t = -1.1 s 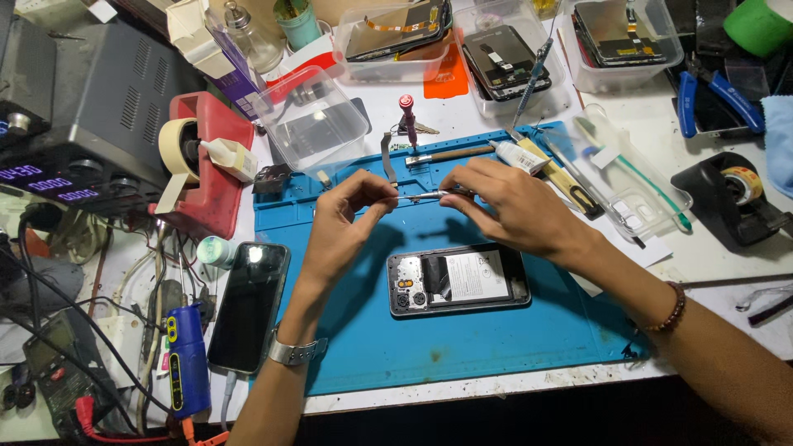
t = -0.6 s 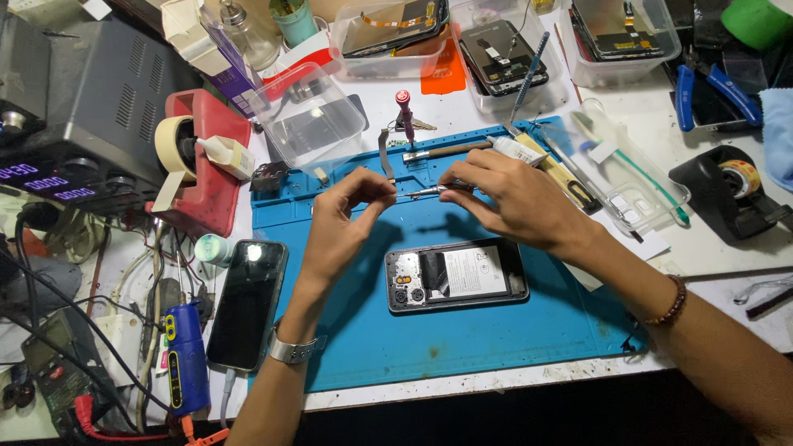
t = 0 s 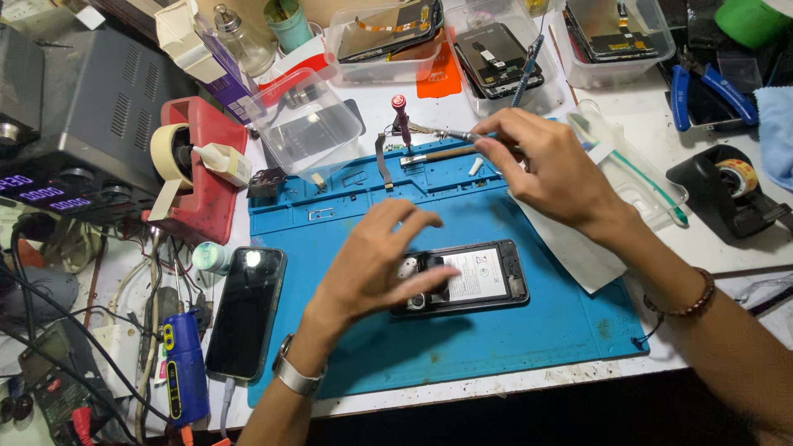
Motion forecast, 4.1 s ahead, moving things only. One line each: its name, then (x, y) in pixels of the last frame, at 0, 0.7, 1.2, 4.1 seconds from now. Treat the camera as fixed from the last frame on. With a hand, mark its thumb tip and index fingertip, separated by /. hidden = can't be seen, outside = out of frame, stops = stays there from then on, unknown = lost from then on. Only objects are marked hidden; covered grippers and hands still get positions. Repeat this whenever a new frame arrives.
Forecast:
silver precision screwdriver: (473, 138) (522, 125) (465, 198) (469, 175)
opened smartphone with exposed battery: (460, 278) (410, 231) (404, 225) (398, 232)
left hand: (455, 276)/(444, 229) (421, 269)/(421, 217) (418, 259)/(423, 211) (441, 444)/(436, 441)
right hand: (478, 147)/(473, 143) (528, 140)/(511, 112) (467, 228)/(476, 191) (466, 209)/(482, 127)

